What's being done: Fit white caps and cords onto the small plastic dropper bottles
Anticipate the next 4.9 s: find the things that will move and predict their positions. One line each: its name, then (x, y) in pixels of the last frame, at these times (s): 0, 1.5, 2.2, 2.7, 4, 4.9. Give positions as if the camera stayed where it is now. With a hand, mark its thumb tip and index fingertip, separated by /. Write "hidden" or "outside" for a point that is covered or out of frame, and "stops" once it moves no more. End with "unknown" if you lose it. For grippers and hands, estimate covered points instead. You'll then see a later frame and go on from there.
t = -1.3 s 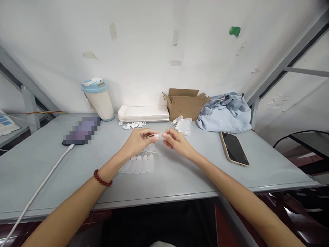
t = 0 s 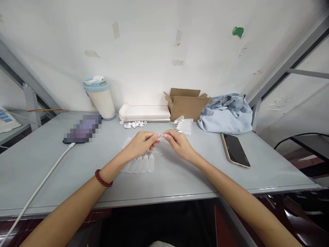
translucent dropper bottle with cord: (163, 137) (165, 137) (168, 140) (186, 117) (179, 120) (179, 120)
translucent dropper bottle with cord: hidden hidden hidden (152, 144) (154, 143) (158, 138)
small white cap: (159, 138) (161, 138) (163, 141) (183, 115) (175, 122) (175, 122)
small white cap: hidden hidden hidden (126, 125) (139, 127) (153, 133)
left hand: (162, 135)/(155, 148) (164, 136)/(155, 149) (165, 143)/(156, 151) (125, 127)/(127, 124) (142, 128)/(140, 128) (155, 136)/(155, 132)
right hand: (165, 134)/(163, 139) (166, 131)/(170, 142) (164, 133)/(178, 141) (190, 118)/(188, 114) (156, 148)/(151, 147) (162, 146)/(160, 146)

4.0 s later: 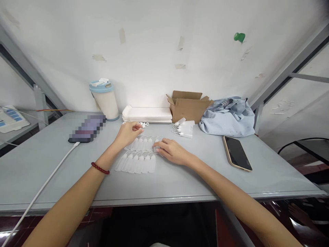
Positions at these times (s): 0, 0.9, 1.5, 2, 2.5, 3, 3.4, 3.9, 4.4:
translucent dropper bottle with cord: (156, 144) (160, 139) (161, 141) (164, 139) (164, 139) (164, 140) (164, 140) (164, 136) (166, 137)
small white cap: (141, 128) (155, 134) (157, 137) (159, 137) stops
left hand: (144, 129)/(142, 129) (157, 138)/(157, 133) (159, 137)/(160, 137) (161, 139)/(161, 136) (162, 136)/(161, 143) (162, 135)/(159, 145) (163, 137)/(161, 146) (161, 135)/(158, 143) (162, 134)/(161, 144)
right hand: (158, 149)/(153, 148) (163, 147)/(161, 147) (167, 147)/(166, 147) (166, 137)/(168, 138) (165, 136)/(168, 139) (165, 135)/(169, 139) (166, 135)/(169, 139) (166, 137)/(164, 135) (168, 136)/(164, 134)

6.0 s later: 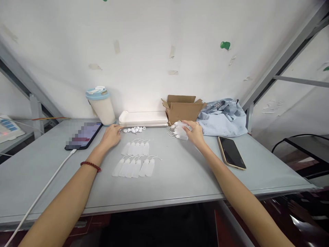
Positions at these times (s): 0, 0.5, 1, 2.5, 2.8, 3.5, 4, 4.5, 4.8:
translucent dropper bottle with cord: (151, 168) (151, 168) (151, 168) (162, 144) (157, 144) (157, 143) (158, 141) stops
small white cap: (125, 130) (125, 130) (124, 133) (149, 136) (153, 139) stops
left hand: (119, 132)/(123, 128) (119, 133)/(122, 131) (121, 134)/(123, 133) (150, 136)/(149, 135) (155, 139)/(154, 137) (154, 138)/(154, 137) (153, 139)/(154, 136) (155, 135)/(154, 140) (155, 137)/(155, 135)
right hand: (184, 127)/(181, 122) (183, 128)/(180, 123) (184, 128)/(180, 124) (161, 152)/(158, 153) (159, 153)/(156, 154) (163, 150)/(157, 151) (164, 139)/(161, 141) (164, 137)/(162, 140) (164, 136)/(163, 139)

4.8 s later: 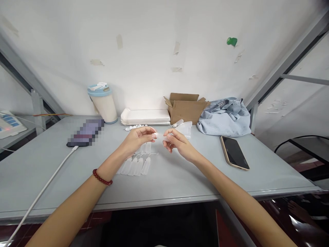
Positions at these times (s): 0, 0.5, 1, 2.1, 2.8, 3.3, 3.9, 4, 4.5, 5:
translucent dropper bottle with cord: (161, 138) (162, 137) (162, 136) (163, 138) (162, 138) (163, 138) (166, 132) (180, 123) (187, 122) hidden
small white cap: (156, 135) (156, 135) (155, 135) (157, 137) (157, 139) (157, 139) (163, 132) (176, 122) (183, 121) hidden
left hand: (157, 135)/(157, 133) (158, 134)/(156, 141) (158, 135)/(156, 138) (161, 140)/(160, 142) (160, 134)/(156, 146) (161, 136)/(159, 148) (157, 134)/(154, 141) (145, 128)/(145, 131) (127, 132)/(132, 129) (127, 136)/(131, 133)
right hand: (167, 135)/(165, 137) (167, 133)/(166, 135) (164, 138)/(164, 135) (167, 133)/(168, 140) (165, 137)/(164, 137) (166, 137)/(164, 136) (173, 127)/(172, 131) (183, 121)/(181, 121) (191, 123)/(190, 119) (179, 127)/(177, 124)

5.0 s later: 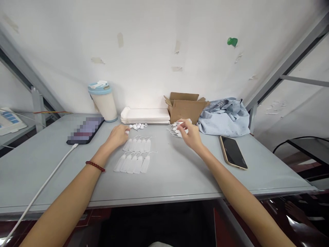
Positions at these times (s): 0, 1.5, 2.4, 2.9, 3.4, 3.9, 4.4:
translucent dropper bottle with cord: (145, 164) (158, 141) (162, 139) stops
small white cap: (127, 132) (154, 136) (156, 136) stops
left hand: (126, 134)/(131, 132) (155, 138)/(159, 133) (156, 133)/(157, 138) (159, 136)/(158, 140) (159, 139)/(158, 141) (159, 133)/(153, 146) (161, 138)/(158, 142)
right hand: (178, 126)/(176, 123) (162, 152)/(158, 151) (165, 137)/(166, 137) (164, 133)/(167, 139) (160, 140)/(162, 139) (161, 136)/(163, 140) (164, 132)/(167, 146)

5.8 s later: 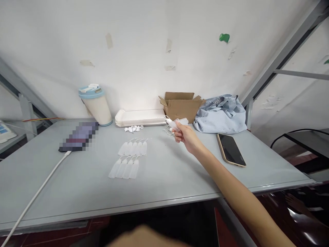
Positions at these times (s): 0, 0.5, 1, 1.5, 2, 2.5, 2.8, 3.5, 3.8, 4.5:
translucent dropper bottle with cord: (173, 125) (173, 125) (159, 141) (162, 140) (172, 136) (174, 139) (177, 144) stops
translucent dropper bottle with cord: (144, 148) (144, 148) (144, 148) (144, 148) (144, 148) (144, 148) (144, 148) (151, 145) (151, 146) (155, 138)
translucent dropper bottle with cord: (135, 169) (135, 169) (135, 169) (135, 169) (135, 169) (135, 169) (135, 169) (138, 171) (140, 171) (141, 173)
small white cap: (169, 121) (168, 121) (155, 138) (157, 139) (168, 135) (170, 138) (172, 141) (172, 141) (172, 141) hidden
small white cap: hidden hidden hidden hidden hidden (130, 130) (132, 132) (140, 133) (142, 133) (152, 133)
right hand: (174, 119)/(174, 133) (173, 120)/(173, 134) (159, 136)/(166, 147) (161, 134)/(163, 144) (171, 136)/(174, 140) (172, 139)/(170, 136) (150, 156)/(144, 147) (149, 154)/(148, 152) (150, 154)/(148, 151) (155, 148)/(154, 149)

